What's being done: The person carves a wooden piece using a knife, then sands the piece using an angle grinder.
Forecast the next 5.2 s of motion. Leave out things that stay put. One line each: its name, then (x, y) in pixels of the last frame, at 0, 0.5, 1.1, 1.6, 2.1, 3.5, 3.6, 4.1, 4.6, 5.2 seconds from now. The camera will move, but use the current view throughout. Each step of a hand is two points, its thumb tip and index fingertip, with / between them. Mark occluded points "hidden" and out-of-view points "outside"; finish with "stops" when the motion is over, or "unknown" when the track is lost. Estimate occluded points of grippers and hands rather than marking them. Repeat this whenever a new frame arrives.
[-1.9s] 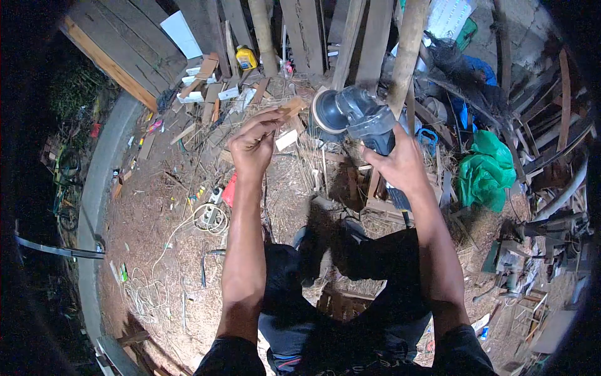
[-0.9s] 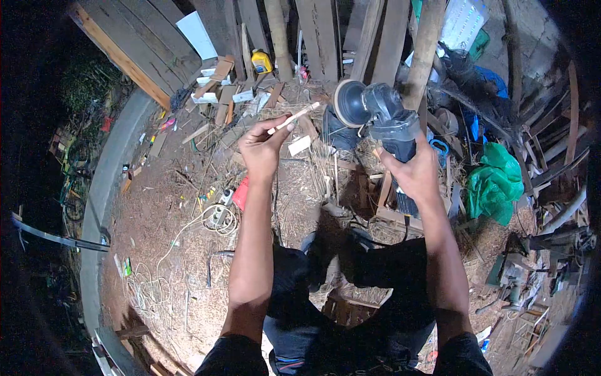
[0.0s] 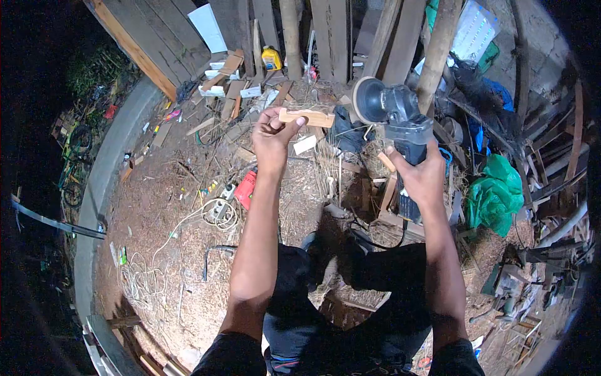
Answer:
small carved wooden piece: (307, 118) (297, 119) (324, 124) (327, 126) (322, 123) (322, 125) (323, 130) (323, 120) stops
angle grinder with sanding disc: (407, 132) (407, 131) (395, 135) (393, 136) (407, 131) (391, 137) (389, 139) (399, 135) (404, 132) (398, 134)
left hand: (300, 119)/(286, 108) (292, 113)/(298, 111) (324, 133)/(326, 134) (329, 131)/(329, 135) (319, 130)/(321, 137) (323, 128)/(324, 139) (326, 131)/(326, 142) (320, 127)/(318, 142) (313, 124)/(313, 131) (313, 125)/(314, 129)
right hand: (392, 149)/(411, 134) (397, 148)/(412, 133) (387, 156)/(406, 139) (387, 157)/(405, 142) (398, 152)/(417, 135) (387, 159)/(406, 140) (387, 162)/(404, 140) (393, 157)/(412, 142) (398, 153)/(416, 135) (392, 156)/(410, 139)

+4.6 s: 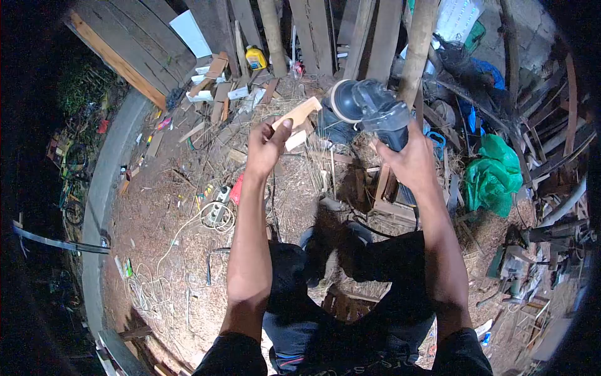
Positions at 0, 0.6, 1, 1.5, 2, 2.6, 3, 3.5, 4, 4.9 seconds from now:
small carved wooden piece: (297, 115) (300, 115) (298, 113) (297, 114) (295, 117) (295, 112) (297, 123) (292, 111) (292, 123) (285, 106)
angle grinder with sanding disc: (386, 118) (379, 121) (374, 122) (370, 122) (364, 124) (374, 120) (360, 127) (369, 121) (358, 127) (391, 118)
left hand: (291, 120)/(293, 127) (292, 120)/(294, 125) (289, 119)/(292, 126) (285, 120)/(290, 126) (289, 119)/(292, 129) (281, 119)/(287, 127) (284, 119)/(293, 130) (286, 120)/(290, 128) (292, 123)/(294, 136) (273, 115)/(276, 123)
right hand: (380, 140)/(399, 120) (374, 144)/(393, 125) (368, 145)/(387, 125) (365, 146)/(384, 124) (359, 148)/(378, 125) (366, 143)/(387, 123) (359, 148)/(376, 125) (365, 145)/(384, 125) (356, 150)/(375, 126) (376, 134)/(393, 117)

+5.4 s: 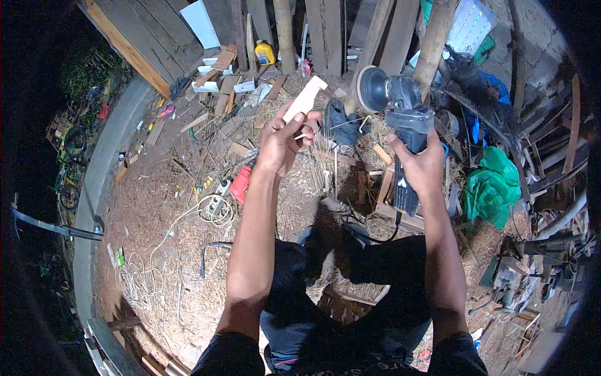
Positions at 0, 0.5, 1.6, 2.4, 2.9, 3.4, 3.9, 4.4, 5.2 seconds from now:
small carved wooden piece: (304, 101) (302, 103) (318, 105) (320, 105) (320, 107) (317, 107) (316, 107) (311, 105) (309, 105)
angle grinder with sanding disc: (408, 123) (410, 122) (396, 127) (398, 125) (397, 126) (394, 129) (393, 128) (396, 127) (384, 133)
right hand: (393, 137)/(410, 124) (396, 133)/(407, 121) (383, 142)/(402, 123) (385, 141)/(406, 123) (383, 143)/(403, 128) (380, 146)/(399, 126) (384, 145)/(399, 124) (384, 144)/(402, 125) (374, 152)/(388, 127)

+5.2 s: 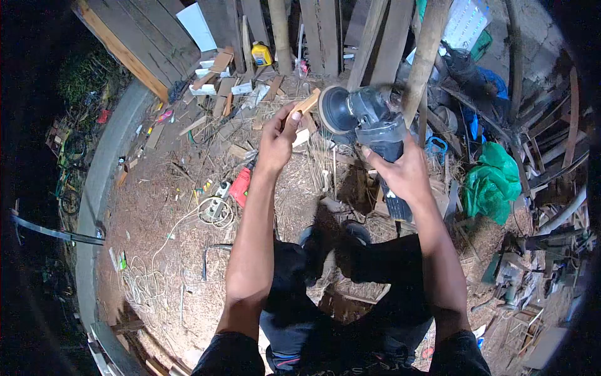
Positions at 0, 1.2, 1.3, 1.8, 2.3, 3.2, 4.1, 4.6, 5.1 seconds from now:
small carved wooden piece: (303, 105) (304, 106) (306, 106) (296, 109) (293, 115) (294, 124) (285, 124) (281, 119) (291, 116)
left hand: (299, 113)/(302, 107) (290, 110)/(303, 110) (290, 110)/(303, 112) (282, 109)/(297, 117) (278, 112)/(293, 120) (281, 115)/(292, 131) (272, 120)/(289, 121) (274, 123)/(278, 112) (286, 119)/(288, 113)
right hand: (370, 151)/(383, 125) (373, 150)/(384, 127) (373, 151)/(384, 128) (376, 150)/(388, 127) (373, 156)/(384, 131) (372, 160)/(381, 137) (372, 161)/(380, 137) (378, 151)/(388, 129) (368, 157)/(380, 132)

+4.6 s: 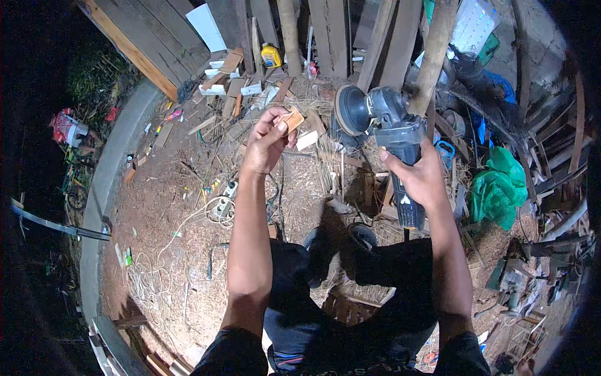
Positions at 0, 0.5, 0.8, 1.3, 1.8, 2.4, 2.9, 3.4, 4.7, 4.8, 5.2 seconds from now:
small carved wooden piece: (290, 120) (300, 118) (301, 122) (295, 108) (294, 107) (314, 111) (321, 122) (311, 110) (311, 127) (310, 123) (297, 122)
angle grinder with sanding disc: (398, 134) (387, 137) (385, 139) (386, 140) (391, 137) (393, 136) (396, 134) (394, 135) (390, 137) (394, 136) (395, 136)
left hand: (283, 124)/(287, 113) (295, 120)/(297, 115) (299, 121)/(300, 116) (290, 112)/(291, 106) (286, 112)/(289, 111) (311, 116)/(311, 112) (320, 122)/(321, 117) (305, 115)/(308, 110) (306, 126)/(308, 122) (303, 124)/(306, 121) (286, 118)/(300, 117)
right hand: (385, 153)/(395, 132) (375, 159)/(387, 135) (373, 160)/(384, 138) (376, 162)/(387, 138) (380, 156)/(393, 133) (383, 156)/(398, 134) (387, 152)/(401, 132) (383, 154)/(398, 131) stops

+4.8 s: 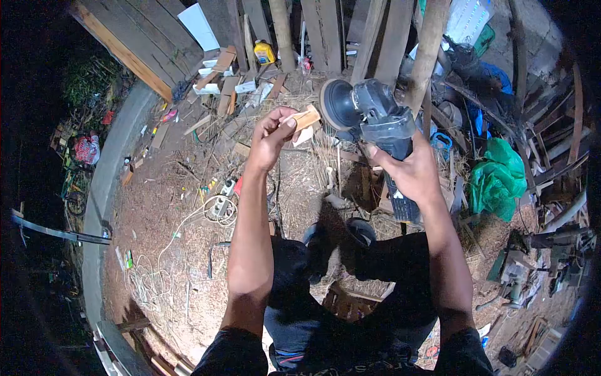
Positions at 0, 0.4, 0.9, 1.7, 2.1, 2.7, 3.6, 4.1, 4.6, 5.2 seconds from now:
small carved wooden piece: (301, 118) (288, 118) (280, 109) (296, 112) (287, 102) (289, 104) (281, 102) (280, 101) stops
angle grinder with sanding disc: (387, 129) (388, 128) (388, 127) (380, 131) (389, 128) (383, 131) (377, 133) (375, 136) stops
left hand: (294, 120)/(298, 117) (277, 115)/(291, 113) (263, 100)/(291, 123) (283, 102)/(302, 126) (288, 105)/(294, 106) (294, 106)/(295, 105) (286, 106)/(286, 97) (286, 104)/(286, 98) (280, 103)/(282, 97) (279, 103)/(282, 98)
right hand: (373, 149)/(387, 124) (374, 148)/(388, 125) (374, 149)/(387, 124) (369, 153)/(379, 129) (375, 149)/(390, 126) (372, 153)/(385, 128) (365, 155)/(374, 130) (365, 159)/(374, 135) (364, 160)/(372, 134) (361, 162)/(371, 138)

